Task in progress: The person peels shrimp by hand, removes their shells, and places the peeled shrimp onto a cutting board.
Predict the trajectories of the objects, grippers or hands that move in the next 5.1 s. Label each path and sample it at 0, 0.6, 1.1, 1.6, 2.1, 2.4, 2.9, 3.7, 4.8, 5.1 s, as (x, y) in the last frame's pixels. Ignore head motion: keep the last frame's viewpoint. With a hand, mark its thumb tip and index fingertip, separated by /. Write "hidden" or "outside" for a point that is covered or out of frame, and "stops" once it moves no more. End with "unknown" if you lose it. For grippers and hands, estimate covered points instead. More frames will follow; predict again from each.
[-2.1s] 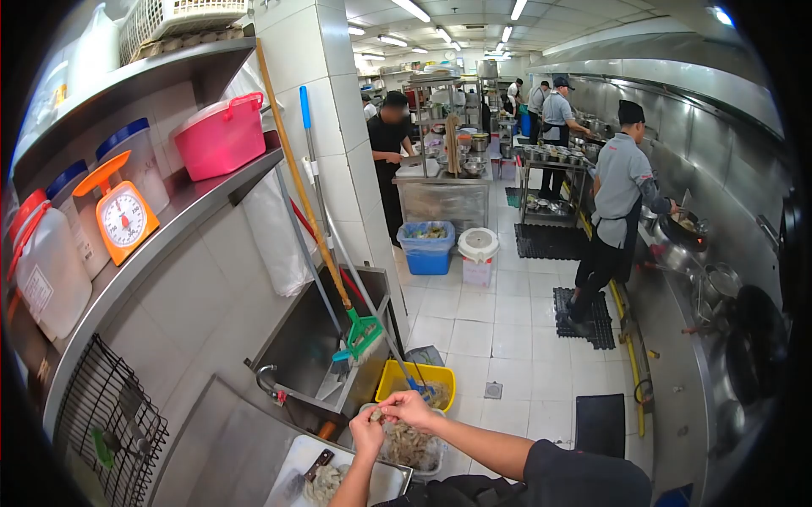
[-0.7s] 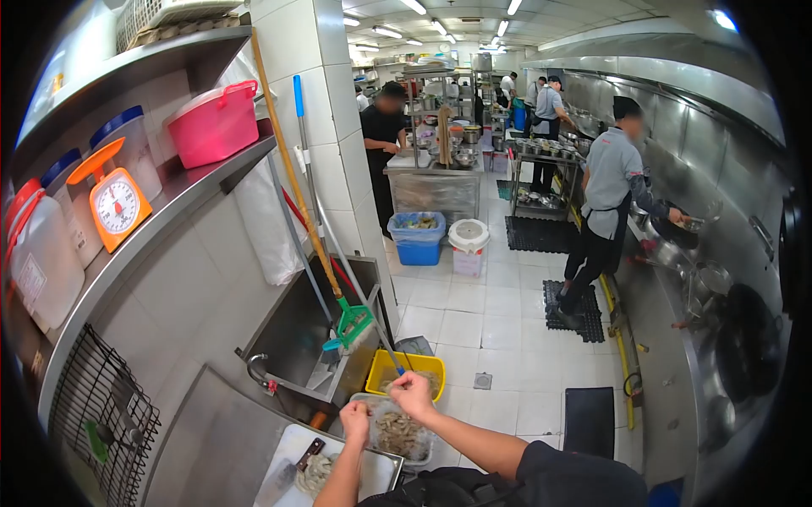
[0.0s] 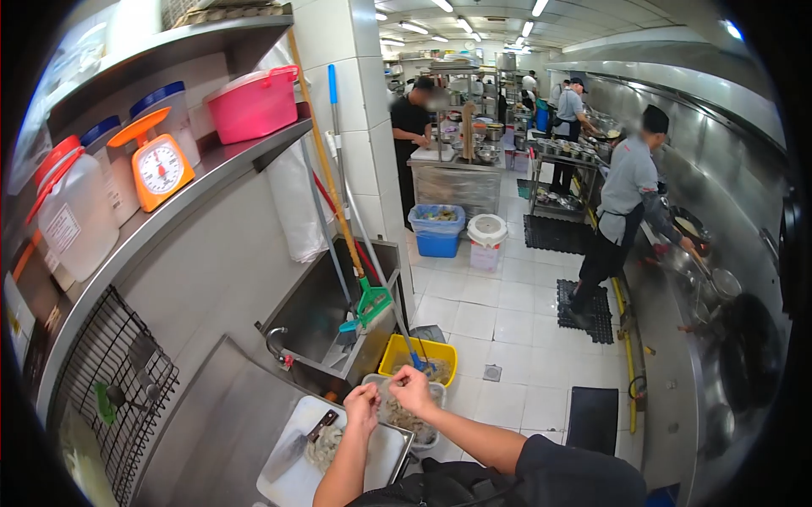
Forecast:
raw grey shrimp: (384, 387) (331, 445) hidden hidden hidden hidden hidden hidden hidden hidden
raw grey shrimp: hidden hidden outside outside (323, 417) (387, 378) (390, 363) (392, 358) (389, 367) (392, 370)
left hand: (373, 386)/(373, 384) outside outside outside (319, 433)/(321, 420) (395, 402)/(403, 392) (393, 369)/(391, 363) stops
right hand: (390, 385)/(393, 382) (333, 449)/(331, 441) (313, 461)/(309, 451) (313, 470)/(311, 466) (330, 405)/(323, 411) (383, 370)/(383, 368) (395, 362)/(396, 358) (401, 356)/(398, 357) (396, 361)/(396, 362) (398, 366)/(400, 366)

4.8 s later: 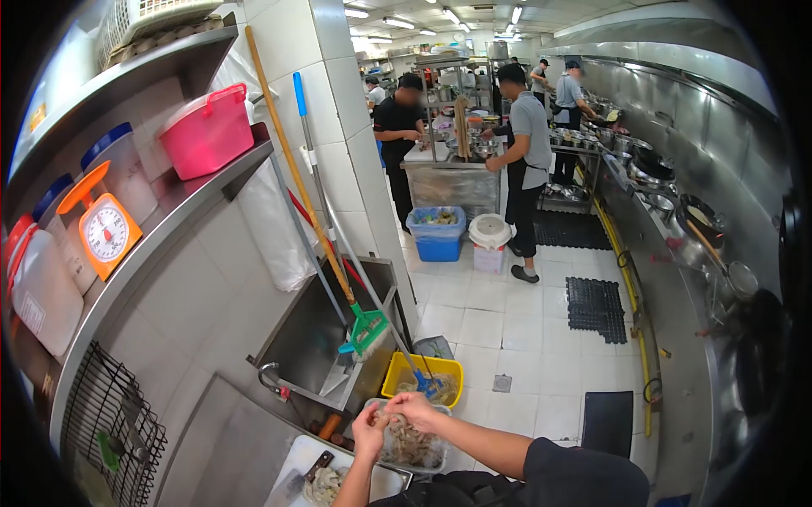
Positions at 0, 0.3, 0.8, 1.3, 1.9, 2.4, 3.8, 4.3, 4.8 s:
raw grey shrimp: (379, 414) (382, 419) (406, 411) (402, 421) (385, 418) (386, 419) (329, 505) hidden hidden
left hand: (384, 414)/(383, 409) (380, 419)/(383, 415) (364, 417)/(366, 409) (357, 420)/(357, 415) (385, 424)/(387, 413) (382, 425)/(389, 432) outside outside outside
right hand: (386, 409)/(387, 408) (388, 415)/(391, 415) (403, 409)/(406, 402) (398, 415)/(400, 407) (388, 417)/(389, 411) (391, 414)/(397, 411) outside/(324, 500) outside outside/(322, 501)

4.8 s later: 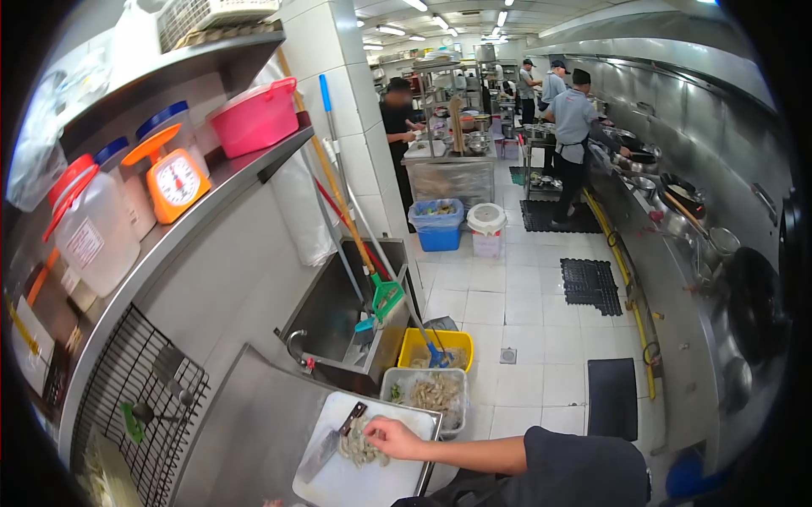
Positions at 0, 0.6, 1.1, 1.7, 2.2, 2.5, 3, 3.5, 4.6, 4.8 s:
raw grey shrimp: hidden (413, 339) (426, 334) (426, 337) (422, 340) (419, 344) (422, 347) (426, 339) (428, 332) (426, 339)
left hand: outside/(279, 504) (407, 343)/(405, 342) (428, 343)/(426, 337) (418, 340)/(416, 339) (426, 343)/(421, 333) (422, 346)/(422, 340) (417, 348)/(421, 343) (415, 340)/(417, 337) (423, 338)/(423, 341) (426, 344)/(426, 345)
right hand: (369, 440)/(366, 434) (424, 342)/(421, 335) (432, 335)/(433, 329) (431, 330)/(430, 330) (423, 337)/(421, 334) (422, 340)/(422, 341) (428, 341)/(430, 341) (439, 333)/(441, 331) (428, 334)/(425, 324) (429, 336)/(428, 332)

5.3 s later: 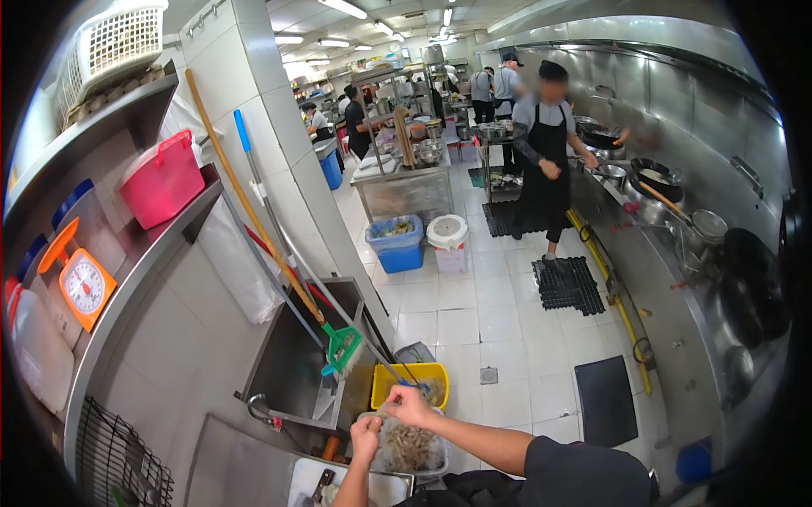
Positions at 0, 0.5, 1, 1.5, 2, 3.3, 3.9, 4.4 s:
raw grey shrimp: (383, 411) (390, 399) (352, 485) outside hidden hidden hidden hidden
raw grey shrimp: hidden hidden hidden outside outside (378, 415) (376, 412) (392, 413)
left hand: (379, 420)/(383, 425) (371, 424)/(362, 412) outside outside outside (384, 418)/(383, 410) (379, 417)/(378, 410) (369, 422)/(368, 414)
right hand: (387, 407)/(391, 403) (398, 396)/(400, 391) (354, 478)/(353, 474) outside outside (383, 411)/(382, 407) (379, 410)/(381, 408) (397, 411)/(400, 409)

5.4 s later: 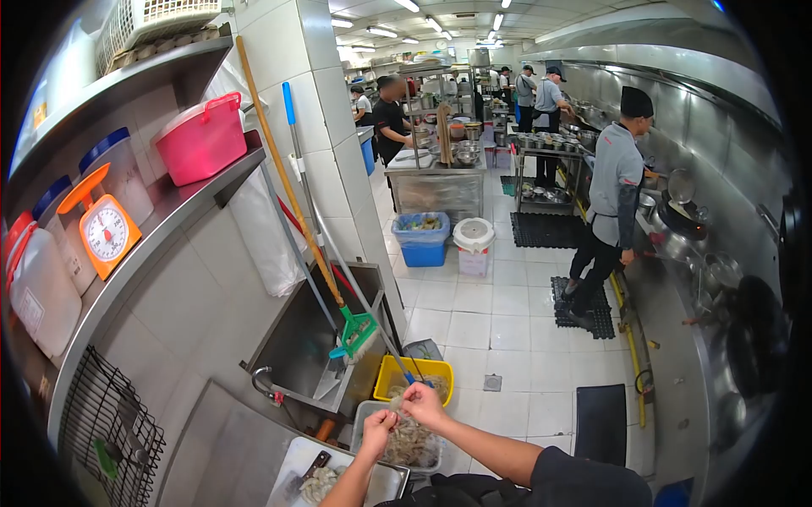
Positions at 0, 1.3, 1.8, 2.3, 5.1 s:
raw grey shrimp: (395, 404) (398, 417) (374, 448) (380, 446) hidden
left hand: (393, 413)/(398, 419) (403, 420)/(404, 413) (378, 455)/(376, 446) (381, 448)/(381, 447) unknown
right hand: (402, 403)/(405, 399) (406, 415)/(410, 412) (380, 442)/(383, 441) (386, 446)/(389, 444) unknown

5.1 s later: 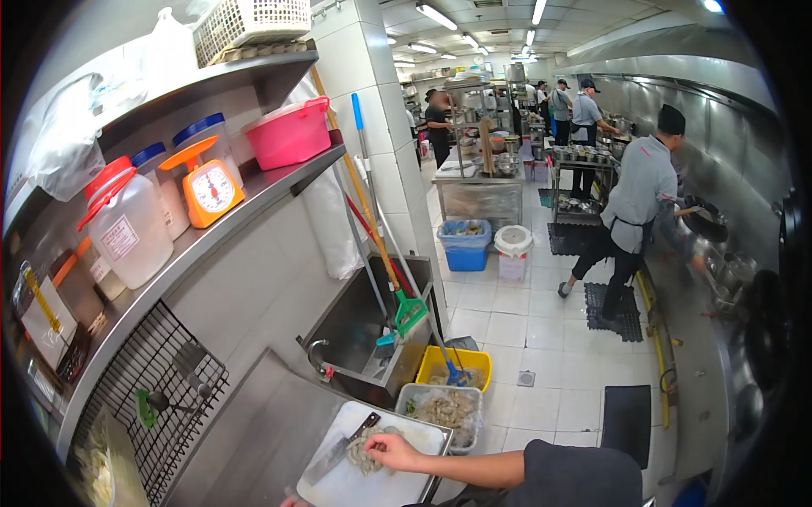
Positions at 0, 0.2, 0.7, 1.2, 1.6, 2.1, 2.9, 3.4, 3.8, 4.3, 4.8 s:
raw grey shrimp: hidden (358, 428) (446, 355) (449, 355) (445, 356) (441, 369) (449, 372) (442, 360) (439, 360) (439, 363) (445, 359)

